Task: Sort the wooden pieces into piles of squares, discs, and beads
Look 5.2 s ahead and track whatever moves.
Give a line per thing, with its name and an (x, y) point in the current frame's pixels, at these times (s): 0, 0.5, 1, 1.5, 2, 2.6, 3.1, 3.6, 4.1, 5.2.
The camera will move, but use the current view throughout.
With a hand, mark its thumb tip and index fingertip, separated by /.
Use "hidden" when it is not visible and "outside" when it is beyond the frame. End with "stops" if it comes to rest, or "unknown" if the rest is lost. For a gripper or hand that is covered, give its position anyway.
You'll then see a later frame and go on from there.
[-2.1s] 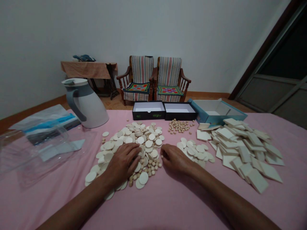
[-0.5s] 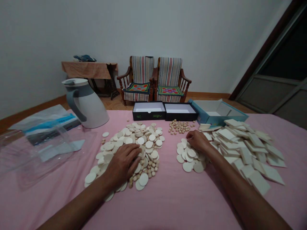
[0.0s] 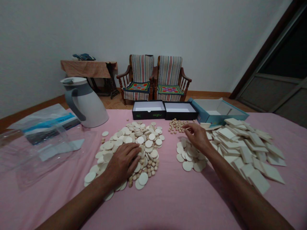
small wooden bead: (157, 164) (157, 164) (181, 137) hidden hidden hidden hidden hidden hidden hidden
small wooden bead: hidden hidden hidden (153, 162) (168, 150) (169, 146) (169, 146) hidden hidden hidden
small wooden bead: hidden hidden hidden hidden hidden hidden (158, 165) (165, 163) (169, 154) hidden
right hand: (186, 130)/(182, 128) (163, 168)/(159, 166) (183, 138)/(180, 136) (156, 166)/(156, 165) (170, 152)/(169, 151) (159, 174)/(158, 172) (164, 163)/(161, 163) (169, 153)/(166, 154) (174, 154)/(169, 154) (174, 143)/(169, 138)

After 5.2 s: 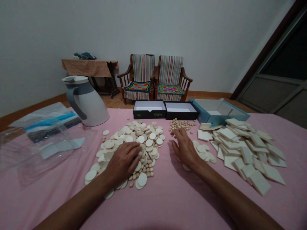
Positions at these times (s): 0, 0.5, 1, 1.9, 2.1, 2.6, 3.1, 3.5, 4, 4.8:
pale wooden disc: hidden hidden hidden (162, 149) (160, 151) (205, 146) hidden hidden hidden hidden
pale wooden disc: hidden hidden (157, 154) (157, 154) (157, 154) (157, 154) (157, 154) (160, 154) (202, 150) hidden
right hand: (175, 143)/(170, 138) (157, 158)/(149, 154) (165, 158)/(160, 153) (164, 153)/(161, 147) (162, 155)/(158, 148) (204, 147)/(196, 141) (161, 159)/(156, 156) (164, 157)/(158, 153) (202, 151)/(198, 145) (162, 169)/(157, 164)

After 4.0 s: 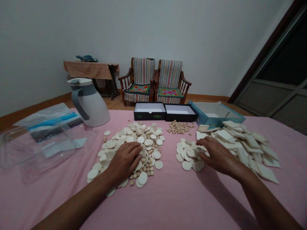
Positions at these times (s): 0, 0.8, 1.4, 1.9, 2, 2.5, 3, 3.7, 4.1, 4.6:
pale wooden disc: (159, 165) (159, 164) (189, 148) hidden hidden hidden hidden hidden hidden hidden
pale wooden disc: hidden (155, 153) (155, 153) (154, 153) (155, 153) (171, 158) (171, 163) hidden hidden hidden
pale wooden disc: hidden hidden hidden hidden hidden (155, 154) (155, 154) (155, 154) (154, 158) (186, 152)
right hand: (200, 151)/(197, 146) (162, 169)/(157, 164) (191, 149)/(187, 145) (156, 158)/(154, 158) (158, 158)/(156, 160) (173, 149)/(166, 148) (170, 161)/(169, 163) (159, 159)/(152, 159) (157, 164)/(153, 160) (190, 153)/(184, 148)

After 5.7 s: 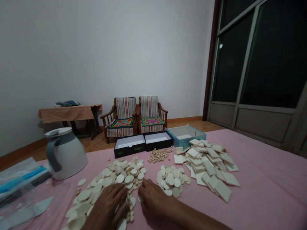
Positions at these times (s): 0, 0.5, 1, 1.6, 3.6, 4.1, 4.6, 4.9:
pale wooden disc: (140, 199) (145, 197) (173, 171) hidden hidden hidden hidden hidden
left hand: (128, 203)/(130, 190) (129, 205)/(131, 193) (124, 203)/(127, 194) (123, 203)/(126, 198) unknown
right hand: (146, 204)/(138, 190) (149, 204)/(145, 199) (173, 168)/(171, 162) (150, 190)/(148, 192) (144, 186)/(138, 177) (150, 172)/(144, 170) (139, 185)/(135, 187) (155, 170)/(149, 167)

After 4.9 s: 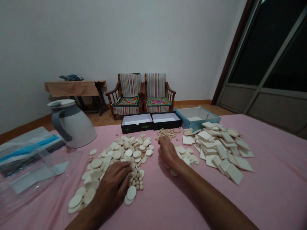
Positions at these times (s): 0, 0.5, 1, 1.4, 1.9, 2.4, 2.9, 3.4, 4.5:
pale wooden disc: (149, 153) (148, 155) (166, 150) hidden hidden hidden hidden hidden hidden
pale wooden disc: hidden hidden (150, 153) (148, 154) (173, 151) hidden hidden hidden hidden
right hand: (162, 148)/(156, 145) (149, 158)/(146, 157) (164, 154)/(161, 152) (153, 157)/(149, 157) (174, 151)/(170, 150) (177, 138)/(175, 138) (145, 136)/(144, 133) (146, 142)/(143, 141) (161, 159)/(158, 157)

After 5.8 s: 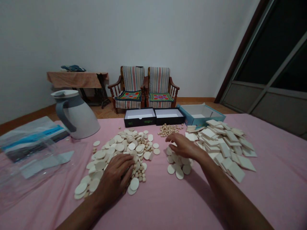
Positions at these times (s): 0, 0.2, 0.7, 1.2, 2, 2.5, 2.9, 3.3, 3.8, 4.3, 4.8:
pale wooden disc: (156, 146) (155, 146) (157, 149) (175, 149) hidden hidden hidden hidden hidden hidden hidden
pale wooden disc: (156, 151) (156, 151) (156, 151) (156, 151) (174, 143) hidden hidden hidden hidden hidden hidden
pale wooden disc: hidden hidden hidden (151, 156) (151, 156) (152, 153) (181, 153) hidden hidden hidden hidden
right hand: (172, 147)/(166, 144) (158, 151)/(152, 149) (161, 152)/(155, 151) (177, 154)/(170, 150) (175, 148)/(170, 144) (155, 157)/(151, 154) (183, 156)/(177, 152) (151, 153)/(146, 151) (169, 140)/(167, 143) (160, 153)/(159, 151) (158, 152)/(157, 153)

